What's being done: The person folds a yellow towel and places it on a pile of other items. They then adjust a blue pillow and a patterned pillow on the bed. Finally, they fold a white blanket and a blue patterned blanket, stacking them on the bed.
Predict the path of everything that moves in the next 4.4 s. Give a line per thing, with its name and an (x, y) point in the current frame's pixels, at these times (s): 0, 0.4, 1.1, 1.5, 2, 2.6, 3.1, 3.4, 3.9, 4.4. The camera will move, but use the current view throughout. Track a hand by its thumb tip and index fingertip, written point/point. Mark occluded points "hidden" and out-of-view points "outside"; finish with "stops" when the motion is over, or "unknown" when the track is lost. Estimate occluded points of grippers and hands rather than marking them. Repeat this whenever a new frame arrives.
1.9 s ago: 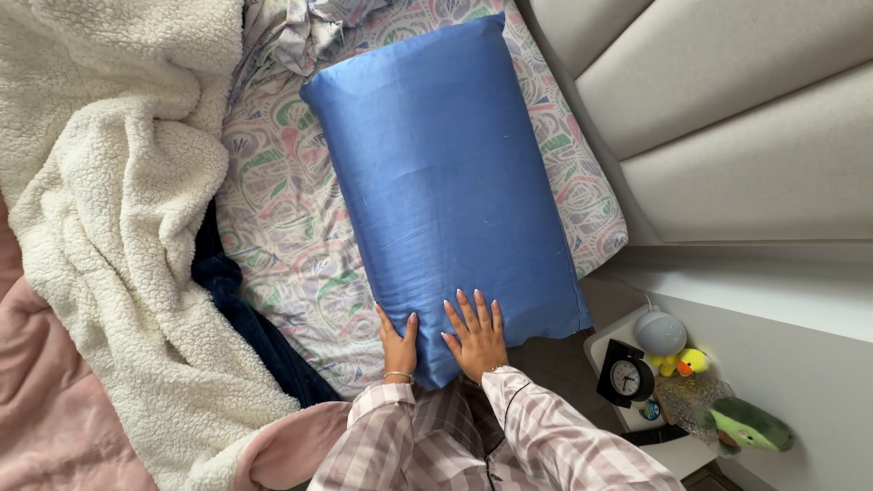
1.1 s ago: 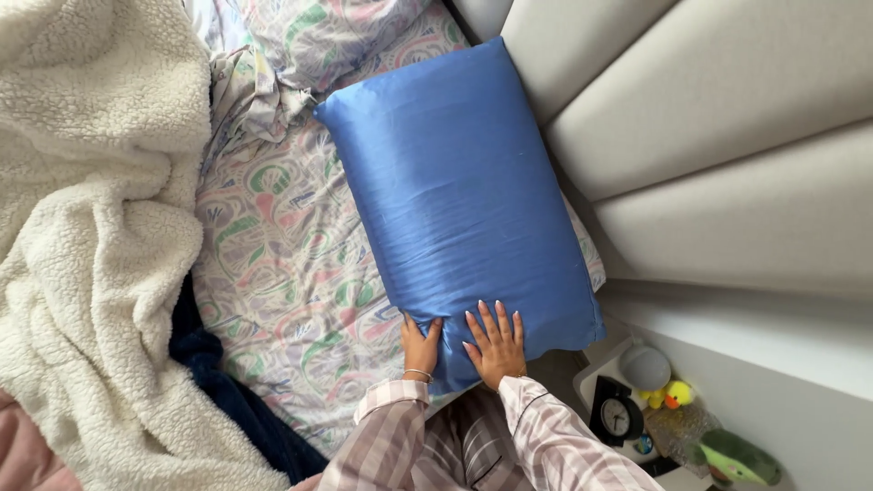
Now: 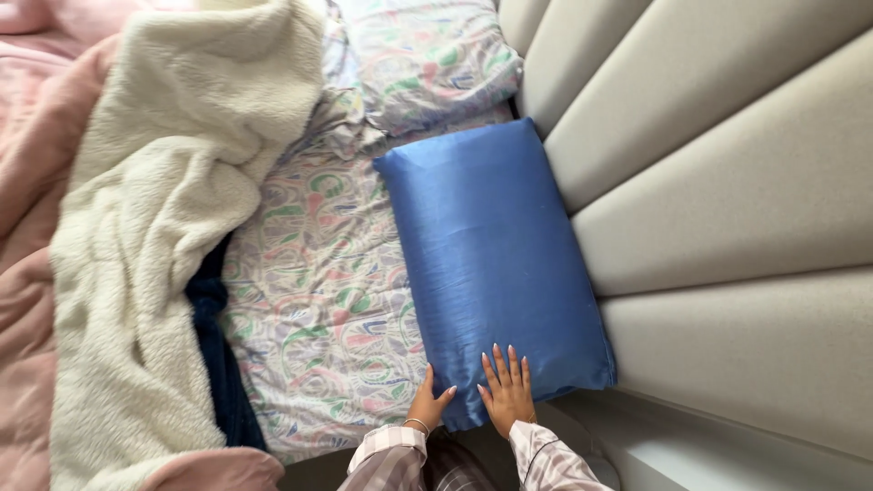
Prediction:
blue satin pillow: (494, 266) (531, 256) stops
pastel patterned pillow: (430, 57) (430, 57) (430, 57) (430, 57) (430, 57) (430, 57) (430, 57) (418, 27) (423, 31) (423, 58)
left hand: (456, 386)/(428, 362) (422, 389)/(416, 372) (220, 386)/(223, 368) (245, 379)/(248, 360) (289, 312)/(293, 291) (393, 153)/(393, 128) (422, 153)/(420, 108) (425, 124)/(426, 115) (438, 115)/(441, 119) (459, 121)/(452, 121)
right hand: (477, 385)/(482, 353) (444, 394)/(443, 362) (258, 395)/(239, 366) (263, 385)/(248, 354) (315, 314)/(307, 280) (401, 159)/(400, 125) (423, 142)/(422, 109) (428, 145)/(427, 109) (442, 138)/(440, 91) (459, 135)/(460, 121)

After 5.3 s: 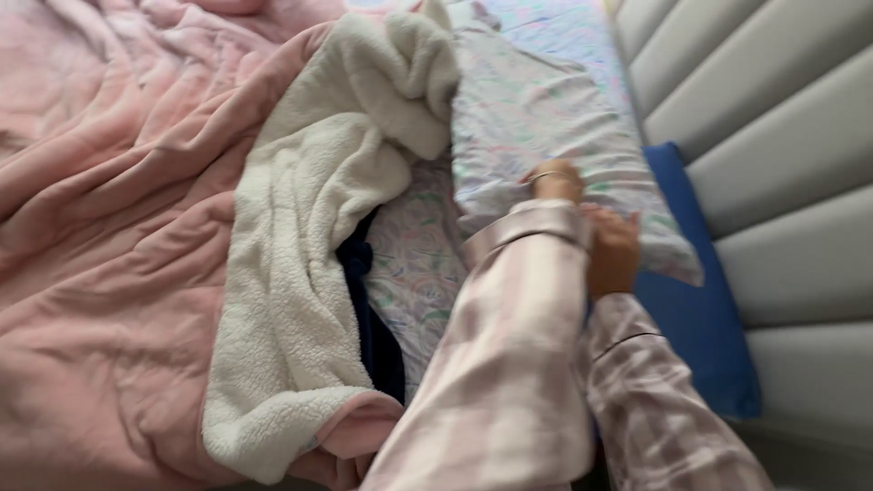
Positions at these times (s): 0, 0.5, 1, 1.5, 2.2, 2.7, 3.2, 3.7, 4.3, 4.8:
pastel patterned pillow: (552, 150) (547, 254) (517, 327) (504, 272) (505, 254) (505, 298) (507, 296) (504, 181) (475, 171) (474, 167)
left hand: (520, 264)/(516, 269) (503, 360)/(502, 366) (471, 425)/(481, 426) (494, 233)/(480, 215) (496, 226)/(492, 224) (418, 247)/(404, 230) (366, 135)/(359, 121) outside (364, 26)/(357, 10) outside
right hand: (590, 220)/(585, 213) (539, 391)/(547, 406) (518, 453)/(523, 457) (527, 231)/(524, 220) (510, 232)/(514, 224) (594, 264)/(588, 264) (707, 188)/(750, 170) (815, 26)/(828, 34) (690, 81)/(694, 81) (740, 20)/(730, 13)

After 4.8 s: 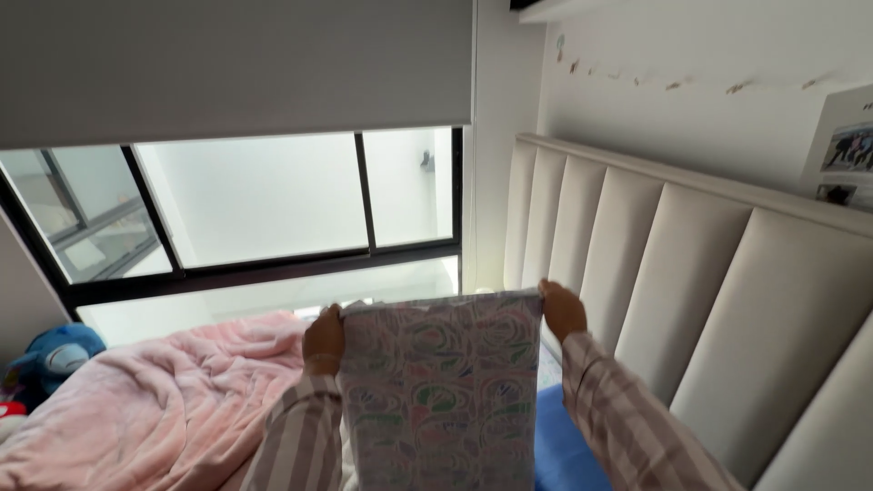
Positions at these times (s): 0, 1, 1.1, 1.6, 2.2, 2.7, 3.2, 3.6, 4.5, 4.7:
pastel patterned pillow: (442, 402) (441, 396) (442, 393) (440, 390) (440, 394) (442, 409) (439, 425) (423, 460) (446, 324) (468, 277)
left hand: (343, 319)/(341, 314) (312, 311)/(300, 304) (313, 308)/(300, 304) (320, 302)/(307, 289) (320, 304)/(317, 302) (340, 345)/(335, 328) (356, 441)/(345, 393) (337, 447)/(332, 436) (366, 273)/(358, 281) (401, 235)/(393, 245)
right hand: (543, 294)/(540, 292) (559, 300)/(572, 293) (557, 299)/(570, 294) (562, 297)/(573, 275) (554, 299)/(556, 301) (535, 335)/(540, 327) (540, 385)/(536, 377) (556, 406)/(532, 413) (515, 298)/(529, 289) (534, 249)/(545, 241)

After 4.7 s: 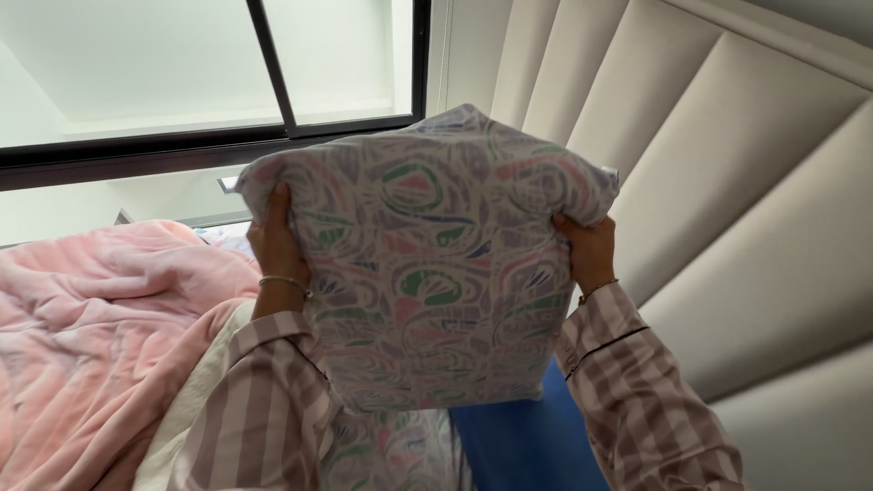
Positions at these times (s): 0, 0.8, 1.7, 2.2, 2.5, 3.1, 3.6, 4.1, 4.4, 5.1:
blue satin pillow: (525, 439) (525, 439) (525, 439) (525, 439) (525, 439) (525, 439) (525, 439) (525, 439) (525, 439) (555, 488)
pastel patterned pillow: (430, 262) (451, 262) (457, 275) (456, 272) (449, 268) (446, 259) (459, 276) (454, 281) stops
pink and white sherpa blanket: (109, 348) (109, 348) (266, 339) (194, 308) (147, 377) stops
teal and navy patterned blanket: hidden hidden hidden (324, 276) (309, 326) stops
pastel patterned top sheet: hidden hidden hidden (276, 332) (360, 353) stops
left hand: (291, 182)/(284, 190) (429, 330)/(395, 329) (411, 336)/(394, 325) (253, 341)/(220, 333) (400, 337)/(390, 329) (404, 335)/(398, 308) (445, 391)/(423, 372) outside outside outside
right hand: (552, 210)/(569, 190) (535, 319)/(555, 330) (560, 342)/(567, 347) (523, 339)/(552, 335) (512, 331)/(546, 330) (497, 330)/(524, 318) (546, 344)/(563, 338) outside/(528, 480) outside outside

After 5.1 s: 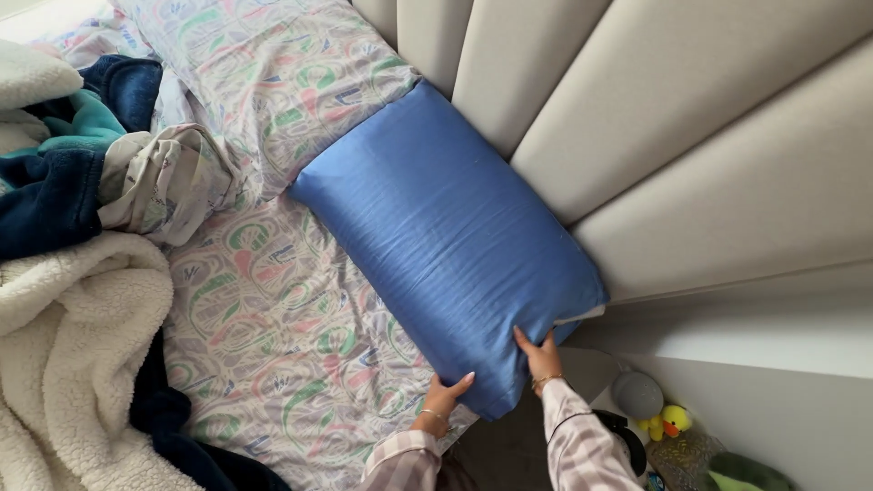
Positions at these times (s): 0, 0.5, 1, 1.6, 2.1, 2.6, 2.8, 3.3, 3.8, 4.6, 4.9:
pink and white sherpa blanket: (68, 334) (68, 334) (68, 334) (68, 334) (68, 334) (68, 334) outside outside outside outside outside
left hand: (472, 372)/(447, 366) (460, 358)/(427, 349) (352, 388)/(357, 390) (268, 459)/(264, 451) outside outside outside outside outside outside outside
right hand: (515, 328)/(538, 315) (498, 326)/(535, 303) (430, 330)/(434, 332) (329, 397)/(328, 389) (234, 474)/(237, 462) outside outside outside outside outside outside

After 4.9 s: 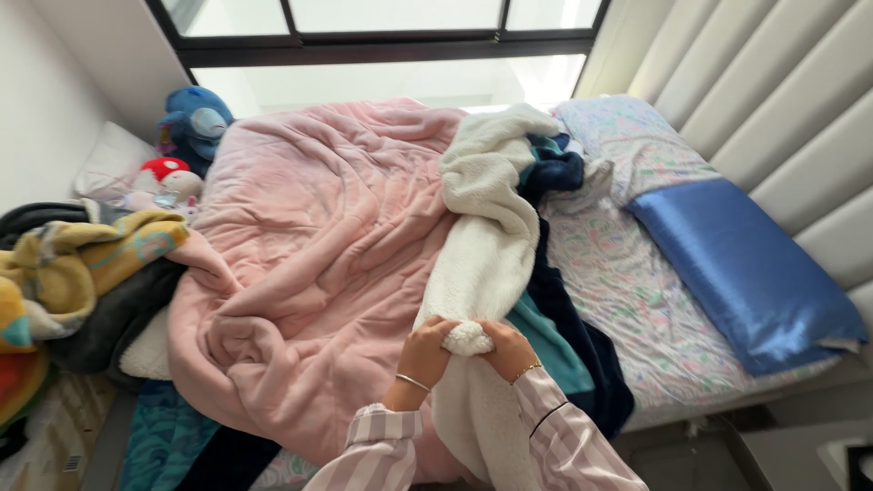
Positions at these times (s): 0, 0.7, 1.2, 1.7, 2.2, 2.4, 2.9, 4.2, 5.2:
pink and white sherpa blanket: (368, 280) (345, 256) (287, 272) (300, 285) (321, 240) (321, 240) (318, 234) (171, 233) (224, 265)
left hand: (449, 341)/(465, 325) (339, 311)/(348, 295) outside (84, 297)/(64, 266) (327, 259)/(332, 242) (361, 260)/(368, 244) (345, 249)/(356, 244) outside (345, 340)/(354, 332)
right hand: (470, 349)/(471, 320) (381, 320)/(366, 303) (31, 336)/(33, 299) (230, 308)/(229, 280) (332, 278)/(333, 244) (354, 268)/(357, 238) (359, 264)/(363, 235) (17, 214)/(6, 205) (362, 383)/(374, 361)

